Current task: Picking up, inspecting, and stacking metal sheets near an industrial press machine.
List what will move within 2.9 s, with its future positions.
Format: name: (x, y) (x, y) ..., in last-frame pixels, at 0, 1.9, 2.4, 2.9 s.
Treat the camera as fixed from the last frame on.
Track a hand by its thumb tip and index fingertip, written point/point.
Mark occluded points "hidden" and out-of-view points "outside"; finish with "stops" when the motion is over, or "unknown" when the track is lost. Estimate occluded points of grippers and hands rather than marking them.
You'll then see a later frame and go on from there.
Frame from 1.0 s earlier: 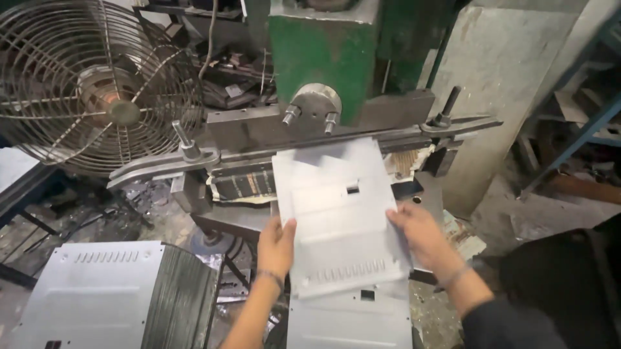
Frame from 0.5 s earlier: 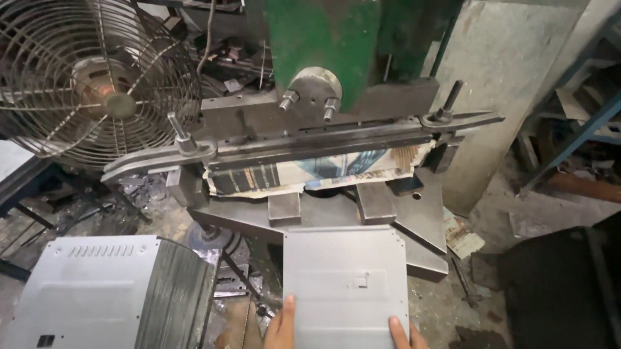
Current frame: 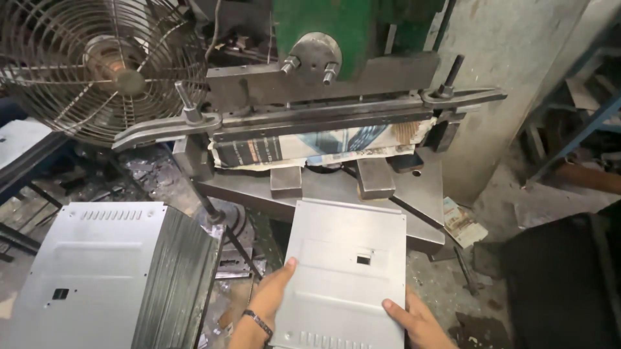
gray metal sheet with vents and square hole: (344, 278) (345, 267) stops
left hand: (293, 263)/(302, 274) (300, 261)/(293, 254) (304, 265)/(296, 261) (300, 264)/(296, 260)

